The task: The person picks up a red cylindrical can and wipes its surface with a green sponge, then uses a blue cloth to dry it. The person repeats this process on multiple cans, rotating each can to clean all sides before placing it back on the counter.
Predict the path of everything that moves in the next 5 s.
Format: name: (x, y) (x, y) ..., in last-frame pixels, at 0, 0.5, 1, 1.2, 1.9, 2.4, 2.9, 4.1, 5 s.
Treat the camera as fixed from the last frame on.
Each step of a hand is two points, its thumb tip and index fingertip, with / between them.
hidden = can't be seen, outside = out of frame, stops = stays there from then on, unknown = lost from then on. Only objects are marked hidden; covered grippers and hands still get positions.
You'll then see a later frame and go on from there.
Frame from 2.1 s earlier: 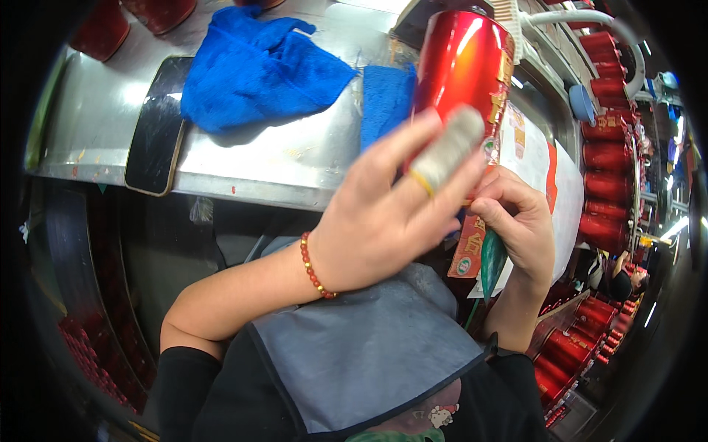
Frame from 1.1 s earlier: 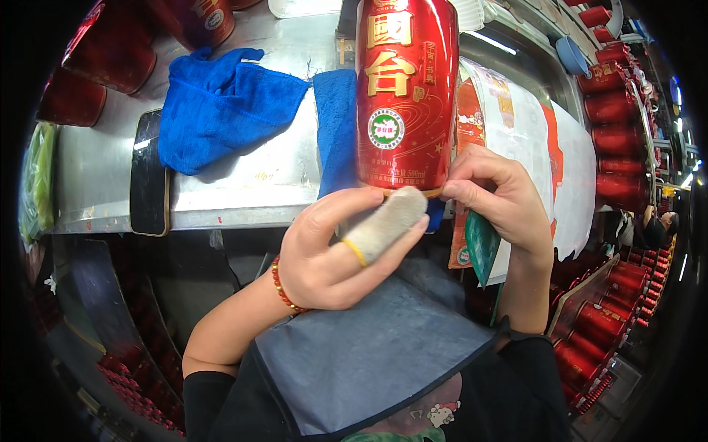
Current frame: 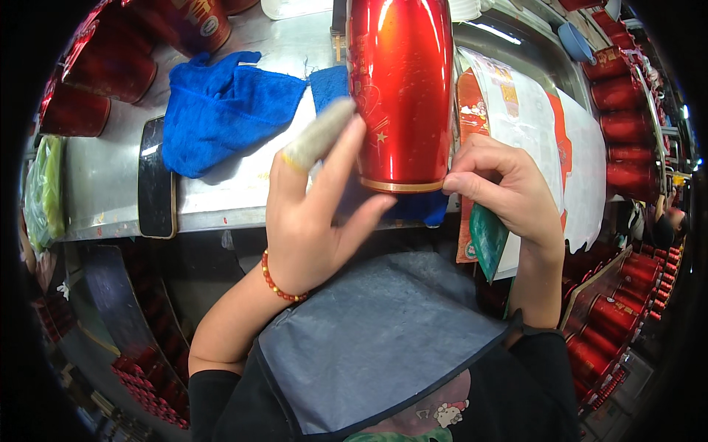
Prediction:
green plastic scraper: (488, 239) (499, 243) (490, 240) (484, 238) (498, 247) (482, 247) (478, 244) (458, 253) (470, 249)
thin gold strip: (403, 187) (424, 187) (402, 188) (400, 190) (413, 191) (394, 191) (408, 189) (397, 188) (402, 186)
left hand: (376, 192)/(361, 118) (403, 177)/(421, 106) (388, 184)/(361, 92) (385, 194)/(362, 116) (383, 182)/(404, 113) (375, 179)/(362, 107) (386, 185)/(347, 103) (399, 185)/(355, 97) (396, 179)/(355, 95)
right hand: (449, 183)/(452, 190) (457, 183)/(457, 189) (450, 182)/(450, 188) (444, 182)/(447, 189) (457, 185)/(460, 190) (443, 186)/(446, 192) (436, 189)/(432, 129) (411, 196)/(428, 114) (414, 196)/(423, 112)

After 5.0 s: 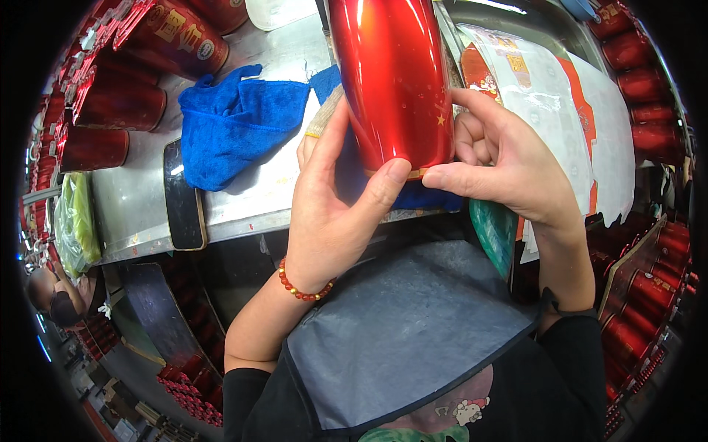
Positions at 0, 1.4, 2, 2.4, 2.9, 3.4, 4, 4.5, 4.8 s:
green plastic scraper: (493, 232) (488, 223) (493, 224) (495, 224) (498, 224) (501, 220) (505, 219) (539, 130) (486, 68)
left hand: (407, 168)/(355, 91) (408, 168)/(373, 95) (404, 182)/(356, 93) (399, 179)/(355, 93) (410, 178)/(362, 90) (381, 178)/(338, 107) (386, 219)/(405, 205) (368, 215)/(392, 196) (370, 211)/(395, 196)
right hand: (428, 182)/(429, 96) (427, 171)/(423, 105) (432, 176)/(427, 106) (430, 170)/(421, 106) (434, 172)/(423, 105) (435, 173)/(426, 102) (441, 175)/(427, 104) (466, 80)/(446, 41) (410, 29)/(401, 39)

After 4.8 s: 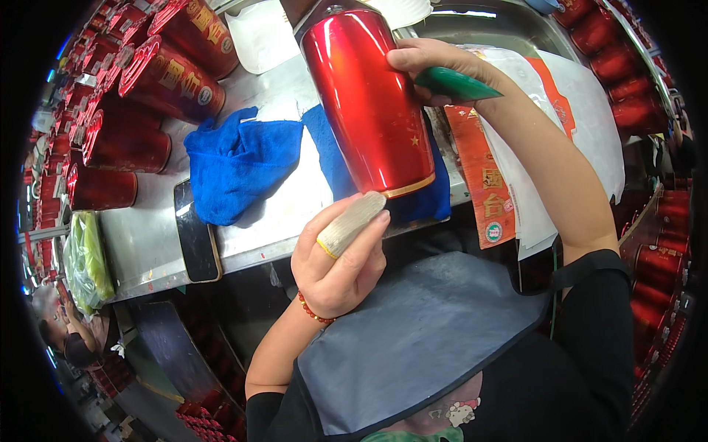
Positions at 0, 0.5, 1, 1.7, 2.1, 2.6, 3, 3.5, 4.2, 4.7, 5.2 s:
green plastic scraper: (454, 85) (431, 112) (447, 92) (448, 87) (429, 117) (424, 125) (417, 131) (409, 130) (462, 133) (454, 145) (475, 148)
left hand: (368, 231)/(387, 213) (363, 234)/(385, 215) (364, 234)/(379, 214) (380, 232)/(402, 214) (380, 234)/(403, 212) (384, 235)/(402, 212) (384, 236)/(401, 209) (395, 233)/(412, 205) (365, 227)/(358, 198) (381, 230)/(405, 212) (397, 197)/(385, 154)
right hand: (380, 63)/(377, 70) (337, 87)/(356, 61) (366, 74)/(361, 70) (359, 62)/(363, 51) (349, 95)/(363, 61) (351, 99)/(368, 67) (345, 106)/(359, 65) (329, 104)/(360, 62) (395, 104)/(375, 85) (373, 119)/(370, 74) (395, 96)/(396, 60)

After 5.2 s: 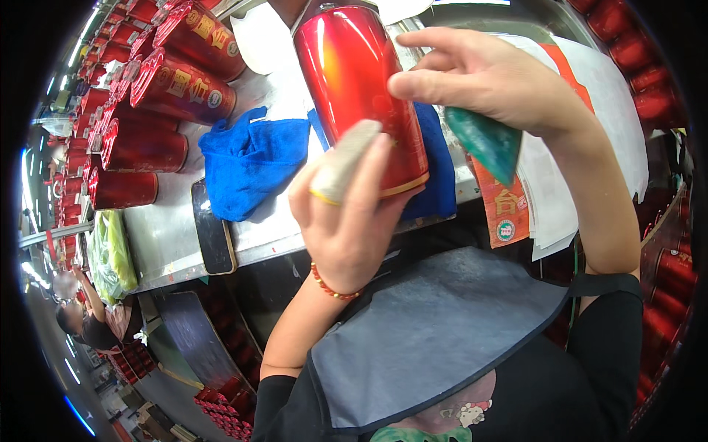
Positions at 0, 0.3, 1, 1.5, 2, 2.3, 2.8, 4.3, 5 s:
red cylindrical can: (361, 99) (371, 101) (367, 101) (359, 99) (366, 95) (361, 98) (383, 85) (369, 84) (369, 84)
green plastic scraper: (485, 141) (478, 125) (492, 120) (463, 125) (464, 101) (481, 111) (630, 178) (641, 191) (544, 87)
thin gold strip: (405, 186) (402, 188) (389, 190) (415, 182) (409, 184) (386, 192) hidden (405, 185) (405, 185)
left hand: (406, 193)/(386, 150) (381, 212)/(360, 187) (394, 191)/(354, 150) (397, 229)/(415, 214) (386, 198)/(382, 176) (369, 202)/(338, 170) (398, 216)/(426, 201) (406, 247)/(429, 238) (386, 249)/(404, 236)
right hand: (394, 90)/(401, 52) (396, 89)/(387, 61) (400, 78)/(397, 53) (378, 87)/(378, 79) (385, 56)/(387, 70) (401, 61)/(393, 49) (618, 122)/(607, 118) (637, 145)/(640, 146) (514, 65)/(514, 49)

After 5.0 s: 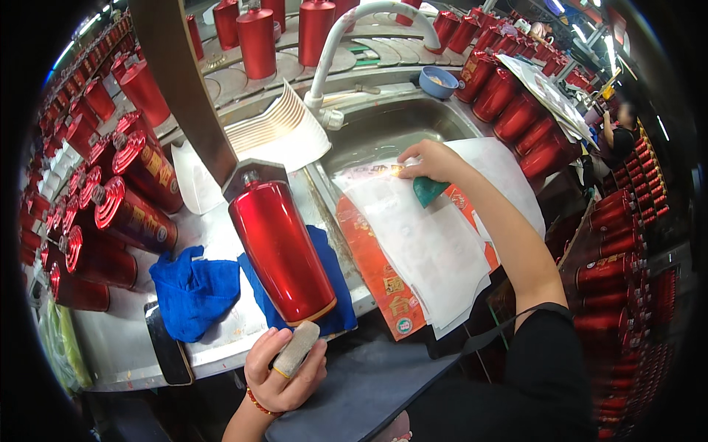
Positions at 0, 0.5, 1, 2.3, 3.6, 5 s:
green plastic scraper: (429, 190) (426, 173) (475, 208) (475, 291) (444, 101) (509, 231)
small gold decal: (393, 169) (398, 165) (415, 190) (417, 258) (429, 78) (490, 185)
left hand: (311, 356)/(322, 346) (356, 332)/(375, 316) (404, 214)/(403, 173) (412, 277)/(406, 273) (382, 318)/(388, 308) (438, 294)/(441, 251)
right hand: (401, 179)/(402, 162) (406, 168)/(409, 165) (430, 183)/(429, 174) (426, 273)/(424, 266) (434, 86)/(437, 84) (495, 199)/(495, 186)

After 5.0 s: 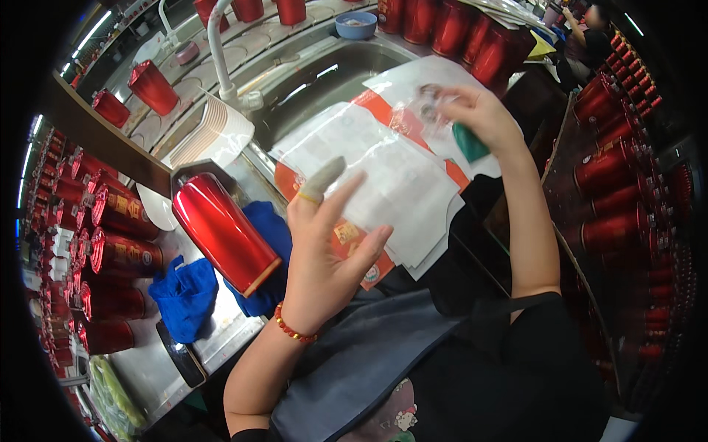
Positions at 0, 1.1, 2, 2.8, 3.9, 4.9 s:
green plastic scraper: (469, 143) (476, 127) (500, 205) (515, 161) (509, 176) (459, 84)
white translucent cover sheet: (382, 182) (387, 107) (445, 108) (440, 99) (442, 107) (434, 74)
left hand: (380, 232)/(364, 184) (350, 233)/(329, 190) (281, 310)/(268, 284) (269, 315)/(257, 290) (276, 316)/(265, 292) (274, 320)/(265, 297)
right hand: (438, 113)/(438, 100) (455, 81)/(451, 77) (477, 178)/(471, 152) (484, 137)/(488, 136) (476, 160)/(477, 163) (434, 52)/(431, 40)

